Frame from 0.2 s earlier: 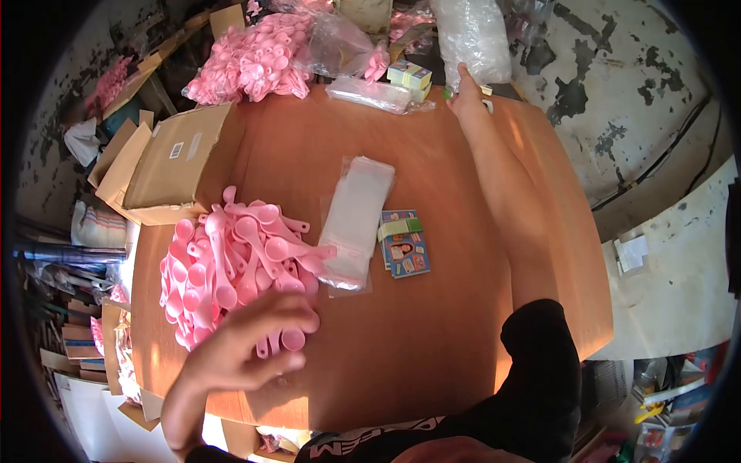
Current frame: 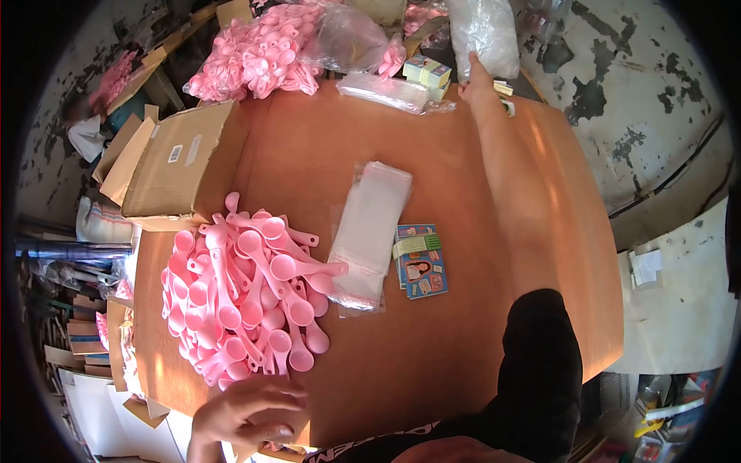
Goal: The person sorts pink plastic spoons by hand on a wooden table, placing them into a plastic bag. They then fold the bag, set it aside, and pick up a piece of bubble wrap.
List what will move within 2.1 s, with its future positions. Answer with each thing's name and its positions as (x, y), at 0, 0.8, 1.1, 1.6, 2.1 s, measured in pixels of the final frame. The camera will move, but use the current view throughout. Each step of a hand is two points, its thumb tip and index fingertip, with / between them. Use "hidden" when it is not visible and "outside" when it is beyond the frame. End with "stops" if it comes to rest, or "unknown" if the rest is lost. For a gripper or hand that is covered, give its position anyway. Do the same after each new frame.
bubble wrap bundle: (484, 35) (454, 41) (440, 72) stops
pile of loose pink plastic spoons: (245, 295) (245, 295) (245, 295) (242, 294) (236, 283)
left hand: (293, 435)/(301, 406) (277, 438)/(276, 418) (254, 404)/(208, 373) (276, 386)/(222, 350) (322, 305)/(326, 274)
right hand: (471, 50)/(472, 67) (466, 80)/(465, 65) (340, 294)/(327, 272) (336, 313)/(341, 255) (342, 186)/(356, 158)

